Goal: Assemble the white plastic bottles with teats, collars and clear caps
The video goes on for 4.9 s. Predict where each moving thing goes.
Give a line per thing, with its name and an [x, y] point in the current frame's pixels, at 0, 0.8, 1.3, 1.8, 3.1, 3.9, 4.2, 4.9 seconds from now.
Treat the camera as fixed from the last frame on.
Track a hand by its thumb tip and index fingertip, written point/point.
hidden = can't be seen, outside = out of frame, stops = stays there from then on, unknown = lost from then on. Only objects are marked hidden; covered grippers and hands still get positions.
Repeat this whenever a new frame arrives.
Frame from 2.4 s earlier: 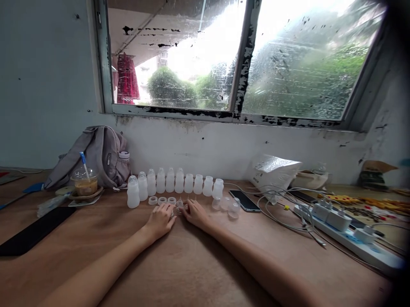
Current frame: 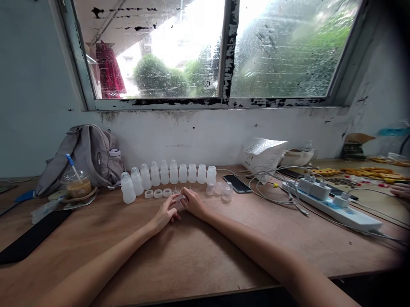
white plastic bottle: [183, 173] [183, 173] [185, 173] [175, 198] [181, 202] [180, 202] [181, 204] [187, 209]
white screw collar: [179, 200] [194, 195] [196, 186] [195, 189] [195, 191] [194, 192] [195, 194] [202, 199]
clear silicone teat: [179, 199] [197, 196] [198, 186] [200, 188] [200, 190] [198, 191] [199, 193] [197, 189]
left hand: [175, 213]/[181, 195] [180, 179]/[183, 174] [188, 167]/[188, 166] [178, 190]/[181, 187] [186, 198]/[184, 193] [185, 195]/[184, 192] [185, 195]/[185, 194] [189, 205]/[189, 196]
right hand: [184, 199]/[181, 198] [199, 196]/[190, 191] [200, 188]/[195, 180] [198, 188]/[198, 190] [201, 190]/[198, 188] [201, 186]/[202, 195] [200, 188]/[201, 196] [199, 192]/[204, 200]

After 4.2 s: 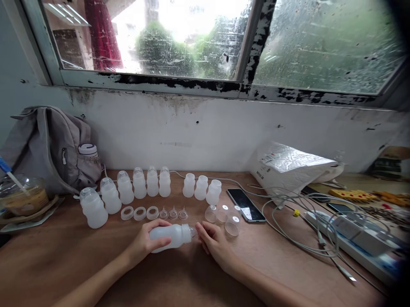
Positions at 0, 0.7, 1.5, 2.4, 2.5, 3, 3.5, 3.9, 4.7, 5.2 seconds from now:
white plastic bottle: [166, 237] [172, 253] [162, 232] [163, 239] [164, 240] [166, 249] [166, 246] [165, 243] [165, 247] [169, 238]
white screw collar: [186, 233] [196, 250] [181, 222] [185, 233] [186, 234] [189, 246] [188, 243] [187, 238] [187, 242] [187, 230]
clear silicone teat: [193, 232] [190, 226] [187, 219] [192, 231] [193, 232] [197, 245] [197, 242] [195, 236] [195, 241] [194, 226]
clear plastic cap: [211, 213] [211, 213] [206, 205] [194, 230] [194, 231] [198, 245] [198, 242] [197, 236] [196, 241] [195, 226]
left hand: [171, 238]/[172, 229] [173, 264]/[177, 243] [165, 227]/[166, 223] [169, 236]/[167, 230] [169, 237]/[167, 231] [173, 252]/[168, 241] [171, 247]/[167, 239] [170, 239]/[167, 236] [172, 248]/[165, 242] [173, 243]/[170, 232]
right hand: [196, 226]/[196, 234] [193, 235]/[200, 249] [213, 210]/[209, 203] [198, 232]/[197, 228] [198, 233]/[198, 230] [204, 238]/[205, 243] [203, 239]/[200, 240] [202, 238]/[197, 230] [200, 239]/[197, 235] [199, 224]/[195, 218]

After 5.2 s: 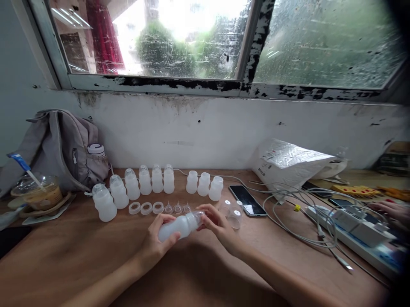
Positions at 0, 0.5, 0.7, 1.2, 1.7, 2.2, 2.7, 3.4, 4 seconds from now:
white plastic bottle: [174, 229] [182, 187] [180, 182] stops
white screw collar: [191, 222] [184, 176] [180, 173] stops
white screw collar: [158, 207] [158, 207] [158, 207] [158, 207] [162, 215] [174, 215] [181, 228] [183, 226] [185, 224]
clear silicone teat: [197, 218] hidden hidden hidden [181, 167] stops
clear silicone teat: [187, 208] [187, 208] [187, 208] [187, 208] [187, 208] [181, 228] [180, 226] [182, 226] [184, 224]
clear plastic cap: [199, 218] [186, 170] [181, 167] stops
left hand: [179, 233]/[175, 224] [159, 211]/[159, 206] [157, 217]/[159, 209] [156, 218]/[158, 210] [160, 220]/[160, 219] [175, 220]/[173, 213] [185, 234]/[186, 221] [182, 216]/[183, 221] [180, 216]/[185, 221]
right hand: [202, 216]/[198, 211] [186, 172]/[184, 167] [181, 169]/[178, 165] [182, 171]/[179, 164] [186, 208]/[186, 203] [187, 230]/[182, 219] [192, 217]/[189, 214] [189, 230]/[185, 220] [189, 222]/[189, 222]

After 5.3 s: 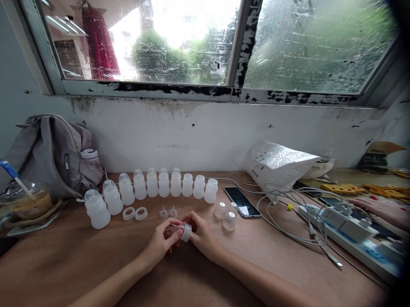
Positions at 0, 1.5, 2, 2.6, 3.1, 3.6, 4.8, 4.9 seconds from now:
white plastic bottle: [187, 185] [183, 217] [183, 221] stops
white screw collar: [186, 232] [163, 213] [168, 218] stops
clear silicone teat: [179, 229] [156, 213] [161, 218] stops
left hand: [182, 229]/[183, 225] [159, 211]/[161, 211] [163, 213]/[162, 214] [159, 214]/[161, 209] [162, 214]/[161, 210] [163, 215]/[163, 210] [163, 210]/[163, 209] [165, 211]/[166, 215]
right hand: [183, 228]/[184, 225] [181, 226]/[182, 211] stops

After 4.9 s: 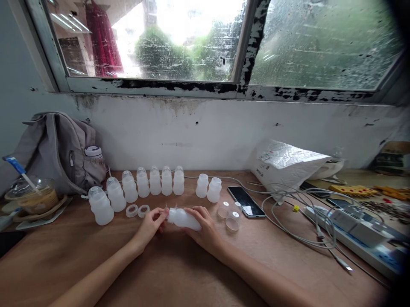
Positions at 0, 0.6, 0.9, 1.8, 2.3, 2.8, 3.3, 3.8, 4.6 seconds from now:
white plastic bottle: [186, 220] [185, 227] [188, 229] [168, 229] [168, 239] [173, 241] [175, 241] [177, 230] [190, 185]
white screw collar: [172, 216] [170, 217] [171, 219] [167, 207] [180, 219] [188, 225] [189, 227] [186, 218] [190, 175]
clear silicone teat: [165, 214] [164, 213] [164, 215] [167, 198] [186, 210] [195, 219] [195, 222] [190, 212] [191, 186]
clear plastic cap: [232, 222] [232, 222] [232, 222] [232, 221] [210, 206] [197, 219] [195, 222] [191, 212] [191, 169]
left hand: [168, 209]/[169, 213] [173, 213]/[173, 211] [174, 214]/[174, 212] [167, 213]/[172, 209] [177, 223]/[181, 220] [182, 230]/[186, 224] [185, 235]/[186, 225] [182, 228]/[182, 219] [147, 212]/[146, 209]
right hand: [185, 228]/[184, 210] [183, 230]/[182, 221] [186, 223]/[186, 227] [233, 213]/[231, 209] [218, 206]/[217, 204] [202, 215]/[202, 218] [200, 220]/[201, 221] [191, 213]/[192, 217] [191, 174]/[190, 166]

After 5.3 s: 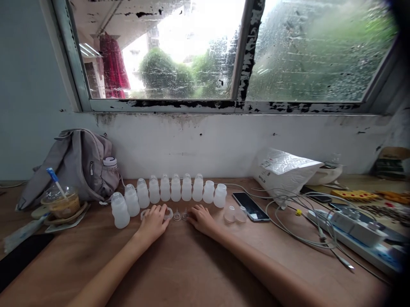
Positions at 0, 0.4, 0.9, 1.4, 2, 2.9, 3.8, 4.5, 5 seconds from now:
white plastic bottle: [208, 192] [208, 192] [208, 192] [208, 192] [208, 192] [208, 192] [209, 191] [199, 213] [192, 222]
white screw collar: [167, 213] [184, 224] [187, 232] [186, 230] [191, 227] [197, 231] [183, 222] [186, 221] [179, 216]
clear silicone teat: [185, 215] [186, 234] [186, 231] [185, 229] [189, 227] [191, 231] [181, 224] [179, 222] [172, 217]
left hand: [169, 217]/[168, 211] [186, 231]/[187, 218] [189, 239]/[190, 226] [188, 234]/[189, 224] [186, 222]/[188, 222] [193, 235]/[195, 229] [178, 214]/[182, 225] [180, 216]/[181, 225] [174, 214]/[175, 219]
right hand: [188, 219]/[188, 213] [191, 235]/[188, 231] [198, 227]/[192, 226] [199, 229]/[192, 226] [194, 226]/[195, 229] [197, 230]/[196, 225] [205, 195]/[206, 185] [197, 220]/[201, 203] [196, 231]/[195, 217]

